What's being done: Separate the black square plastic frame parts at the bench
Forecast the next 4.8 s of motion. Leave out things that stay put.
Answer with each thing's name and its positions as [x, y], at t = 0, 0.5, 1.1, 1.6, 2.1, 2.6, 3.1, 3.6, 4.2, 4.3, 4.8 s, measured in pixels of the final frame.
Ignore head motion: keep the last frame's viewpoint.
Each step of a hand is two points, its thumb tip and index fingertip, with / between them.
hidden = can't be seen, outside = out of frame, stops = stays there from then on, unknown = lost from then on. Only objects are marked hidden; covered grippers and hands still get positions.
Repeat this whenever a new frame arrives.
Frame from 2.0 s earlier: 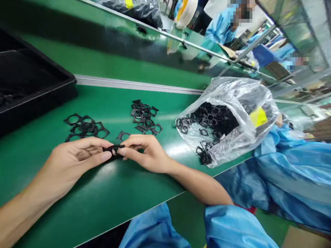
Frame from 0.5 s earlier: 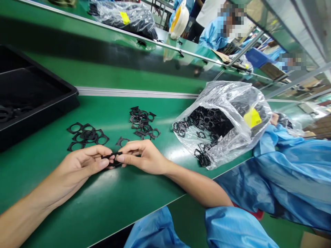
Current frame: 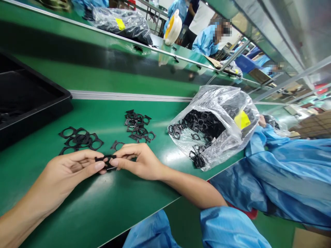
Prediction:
black plastic frame assembly: [107, 163] [107, 159] [110, 164] [110, 164] [108, 148] [107, 146] [107, 148] [103, 152] [109, 148] [109, 148] outside
left hand: [102, 164]/[101, 158] [105, 161]/[100, 157] [109, 164]/[105, 163] [109, 163]/[105, 166] [104, 144]/[107, 146] [101, 145]/[105, 142] [105, 148]/[103, 145] [101, 150]/[99, 149] [106, 148]/[109, 147] [105, 146]/[108, 147] outside
right hand: [105, 166]/[108, 166] [104, 166]/[112, 164] [106, 165]/[109, 167] [106, 167]/[108, 167] [108, 149]/[111, 148] [107, 147]/[112, 145] [107, 147]/[111, 143] [106, 158]/[100, 149] [111, 146]/[111, 147] [111, 145]/[111, 146] [117, 137]/[113, 131]

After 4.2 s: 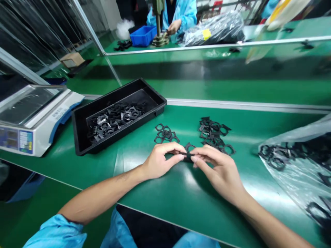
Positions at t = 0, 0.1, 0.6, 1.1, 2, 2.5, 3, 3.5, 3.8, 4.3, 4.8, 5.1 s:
black plastic frame assembly: [188, 156] [188, 157] [149, 115] hidden hidden hidden hidden hidden hidden hidden hidden hidden
black square plastic frame: [190, 147] [190, 147] [190, 147] [193, 155] [206, 154] [193, 154] [191, 154] [191, 155] [191, 154] [191, 156] [193, 151] [193, 151]
black square plastic frame: hidden hidden hidden [166, 146] [198, 149] [190, 153] [190, 154] [190, 155] [190, 154] [190, 155] [192, 149] [193, 150]
left hand: [185, 156]/[186, 155] [185, 154]/[186, 155] [141, 116]/[145, 115] [165, 149]/[166, 144] [199, 153]/[195, 155] [188, 152]/[191, 154] [188, 150]/[191, 149] [188, 150]/[189, 151] [187, 148]/[187, 149] [188, 150]/[188, 152] [189, 150]/[189, 145] [189, 149]/[188, 148]
right hand: [192, 156]/[189, 156] [192, 155]/[189, 155] [193, 149]/[189, 142] [192, 155]/[187, 147] [199, 158]/[198, 144] [193, 153]/[195, 152] [192, 154]/[197, 152] [192, 156]/[197, 155] [192, 156]/[198, 155] [193, 157]/[198, 156] [195, 153]/[200, 157] [196, 153]/[200, 157]

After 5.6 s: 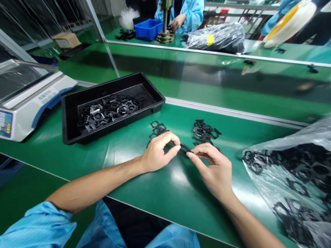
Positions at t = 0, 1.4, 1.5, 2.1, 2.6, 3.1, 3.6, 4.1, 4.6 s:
black square plastic frame: [185, 149] [184, 149] [185, 148] [185, 150] [186, 154] [186, 161] [184, 159] [181, 164] [181, 152]
black square plastic frame: [184, 147] [183, 147] [184, 147] [184, 150] [185, 152] [186, 159] [183, 157] [181, 163] [181, 150]
left hand: [180, 145]/[178, 147] [181, 145]/[181, 144] [181, 146]/[180, 144] [185, 149]/[180, 147] [185, 156]/[182, 152] [185, 160]/[176, 155] [184, 159]/[174, 152] [185, 163]/[178, 158] [186, 153]/[176, 148]
right hand: [187, 150]/[190, 156] [188, 152]/[189, 153] [188, 152]/[189, 153] [186, 149]/[190, 151] [188, 150]/[194, 151] [185, 159]/[190, 158] [185, 158]/[187, 157] [181, 161]/[184, 158] [185, 155]/[182, 156]

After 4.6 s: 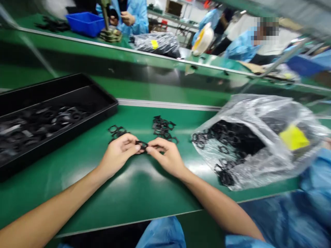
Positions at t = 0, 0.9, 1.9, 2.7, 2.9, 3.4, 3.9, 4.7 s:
left hand: [144, 145]/[137, 144] [142, 143]/[140, 140] [143, 143]/[142, 140] [143, 147]/[144, 143] [143, 151]/[144, 146] [143, 144]/[141, 142] [142, 141]/[137, 139] [140, 144]/[138, 142]
right hand: [145, 148]/[144, 149] [144, 142]/[144, 147] [144, 142]/[144, 149] [145, 142]/[145, 148] [143, 142]/[145, 148] [144, 143]/[145, 142] [143, 144]/[146, 141] [141, 149]/[142, 138]

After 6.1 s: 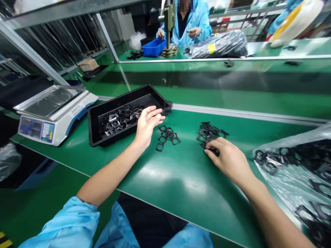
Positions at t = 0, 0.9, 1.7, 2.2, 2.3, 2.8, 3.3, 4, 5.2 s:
black plastic frame part: hidden [236, 144] [144, 108] hidden hidden hidden hidden hidden hidden
black square plastic frame: hidden hidden hidden [176, 147] [180, 144] [182, 147] [180, 152] [177, 158] [186, 152]
black square plastic frame: hidden hidden hidden [197, 151] [195, 156] [192, 155] [191, 159] [186, 166] [196, 157]
left hand: [159, 110]/[154, 106] [230, 147]/[243, 147] [147, 110]/[147, 107] [179, 143]/[179, 146] [182, 142]/[180, 145] [179, 144]/[183, 145] [181, 147]/[184, 150] [185, 155]/[188, 159] [190, 160]/[190, 149]
right hand: [207, 147]/[206, 150] [199, 157]/[195, 154] [221, 143]/[217, 140] [197, 155]/[195, 158] [193, 158]/[192, 163] [193, 157]/[187, 156] [193, 157]/[188, 158] [190, 164]/[188, 163] [197, 148]/[197, 153]

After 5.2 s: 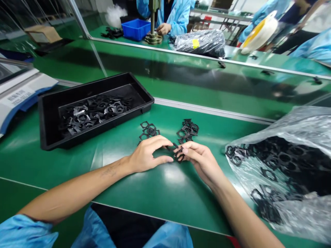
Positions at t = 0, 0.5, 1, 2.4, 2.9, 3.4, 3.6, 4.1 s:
black square plastic frame: [179, 156] [179, 162] [179, 154] [174, 153] [174, 153] [174, 148] [174, 148] [175, 151]
left hand: [174, 158]/[174, 147] [169, 153]/[170, 153] [167, 148]/[168, 138] [171, 154]/[175, 146] [171, 154]/[176, 146] [169, 146]/[169, 144] [169, 145]/[168, 147] [168, 146]/[171, 146]
right hand: [181, 147]/[181, 151] [180, 155]/[180, 157] [180, 150]/[180, 153] [173, 154]/[176, 156] [174, 152]/[177, 156] [175, 150]/[177, 156] [175, 151]/[176, 155] [177, 148]/[180, 157]

